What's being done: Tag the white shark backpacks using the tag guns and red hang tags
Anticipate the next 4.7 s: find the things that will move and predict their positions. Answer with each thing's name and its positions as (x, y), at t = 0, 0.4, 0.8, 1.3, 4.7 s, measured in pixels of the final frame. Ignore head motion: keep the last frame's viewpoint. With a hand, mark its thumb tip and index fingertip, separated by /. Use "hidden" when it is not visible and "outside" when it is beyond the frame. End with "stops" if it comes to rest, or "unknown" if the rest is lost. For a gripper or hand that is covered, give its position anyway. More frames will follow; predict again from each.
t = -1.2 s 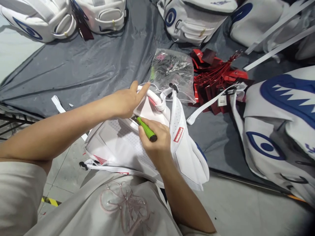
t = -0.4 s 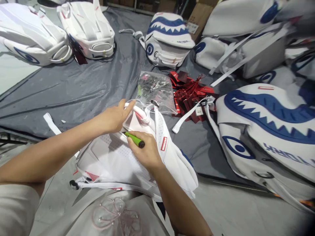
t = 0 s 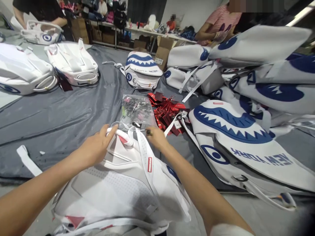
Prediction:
white shark backpack: (123, 187) (121, 180) (125, 177) (126, 185) (236, 118)
green pen-shaped tool: (148, 132) (148, 129) (148, 126) (146, 179) hidden
small dark tag: hidden hidden (141, 125) (122, 162) hidden
left hand: (101, 147)/(115, 127) (100, 147)/(115, 127) (104, 147)/(115, 126) (119, 159)/(124, 154) (147, 86)/(141, 84)
right hand: (149, 132)/(145, 129) (135, 130)/(137, 128) (151, 128)/(144, 125) (133, 169)/(124, 160) unknown

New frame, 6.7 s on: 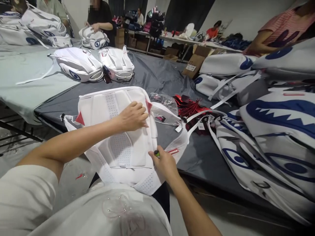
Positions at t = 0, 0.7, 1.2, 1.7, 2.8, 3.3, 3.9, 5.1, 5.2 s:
white shark backpack: (121, 136) (138, 140) (137, 130) (137, 133) (148, 129) (140, 131) (134, 128) (132, 125) (132, 125)
green pen-shaped tool: (157, 154) (175, 162) (185, 144) (183, 141) (226, 161) (227, 144) (182, 140) (177, 134) (179, 134)
left hand: (148, 125)/(143, 117) (156, 122)/(151, 110) (161, 127)/(159, 122) (185, 118)/(180, 121) (194, 120)/(184, 121) (189, 114)/(189, 114) (159, 135)/(159, 129) (160, 131)/(156, 132) (159, 131)/(156, 132)
right hand: (152, 152)/(155, 152) (169, 156)/(170, 152) (202, 145)/(183, 137) (178, 130)/(177, 127) (218, 154)/(215, 155) (211, 131)/(203, 132) (171, 132)/(173, 135) (167, 128)/(167, 134) (167, 128)/(166, 134)

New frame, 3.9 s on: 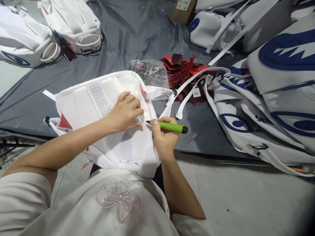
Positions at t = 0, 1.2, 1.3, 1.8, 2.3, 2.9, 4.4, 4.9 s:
white shark backpack: (108, 121) (105, 119) (105, 119) (104, 119) (105, 117) (104, 116) (116, 131) (126, 156)
green pen-shaped tool: (168, 127) (163, 118) (164, 117) (161, 112) (160, 111) (162, 115) hidden (156, 151)
left hand: (142, 122)/(141, 114) (141, 118)/(136, 120) (140, 118)/(136, 120) (140, 118)/(136, 119) (140, 118)/(138, 121) (140, 118)/(138, 121) (127, 121)/(131, 111) (130, 135)/(134, 123)
right hand: (153, 119)/(157, 121) (148, 113)/(151, 119) (148, 113)/(150, 119) stops

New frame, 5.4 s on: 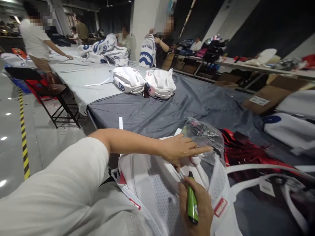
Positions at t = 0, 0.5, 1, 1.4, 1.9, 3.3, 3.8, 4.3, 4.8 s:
white shark backpack: (170, 187) (177, 187) (166, 177) (167, 177) (171, 178) (167, 177) (168, 177) (171, 180) (174, 191)
green pen-shaped tool: (192, 202) (207, 199) (215, 172) (200, 155) (203, 155) (188, 175) (185, 172) (187, 175) (176, 180)
left hand: (179, 163)/(209, 148) (179, 161)/(202, 149) (180, 158)/(198, 144) (179, 155)/(193, 142) (178, 155)/(193, 143) (177, 154)/(191, 142) (176, 152)/(191, 143) (173, 152)/(191, 142) (151, 157)/(176, 139)
right hand: (180, 184)/(182, 178) (195, 184)/(203, 178) (197, 163)/(202, 159) (180, 163)/(194, 151) (186, 164)/(194, 152) (186, 174)/(181, 167) (185, 174)/(180, 166) (185, 175)/(180, 166) (177, 180)/(169, 169)

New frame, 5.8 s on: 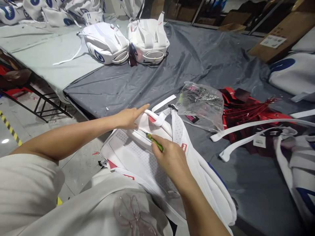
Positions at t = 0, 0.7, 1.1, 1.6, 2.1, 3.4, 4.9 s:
white shark backpack: (162, 164) (156, 154) (152, 153) (151, 154) (151, 154) (155, 157) (150, 161)
green pen-shaped tool: (155, 142) (145, 137) (147, 138) (147, 138) (146, 138) hidden (181, 146)
left hand: (136, 127)/(147, 105) (137, 124)/(148, 106) (136, 124)/(148, 107) (136, 124)/(148, 107) (136, 124)/(148, 107) (138, 122)/(146, 108) (130, 132)/(131, 111)
right hand: (156, 144)/(150, 138) (145, 137)/(142, 131) (145, 138)/(142, 132) (145, 139)/(142, 132) (144, 139)/(142, 132) (211, 126)/(208, 122) (151, 136)/(148, 138)

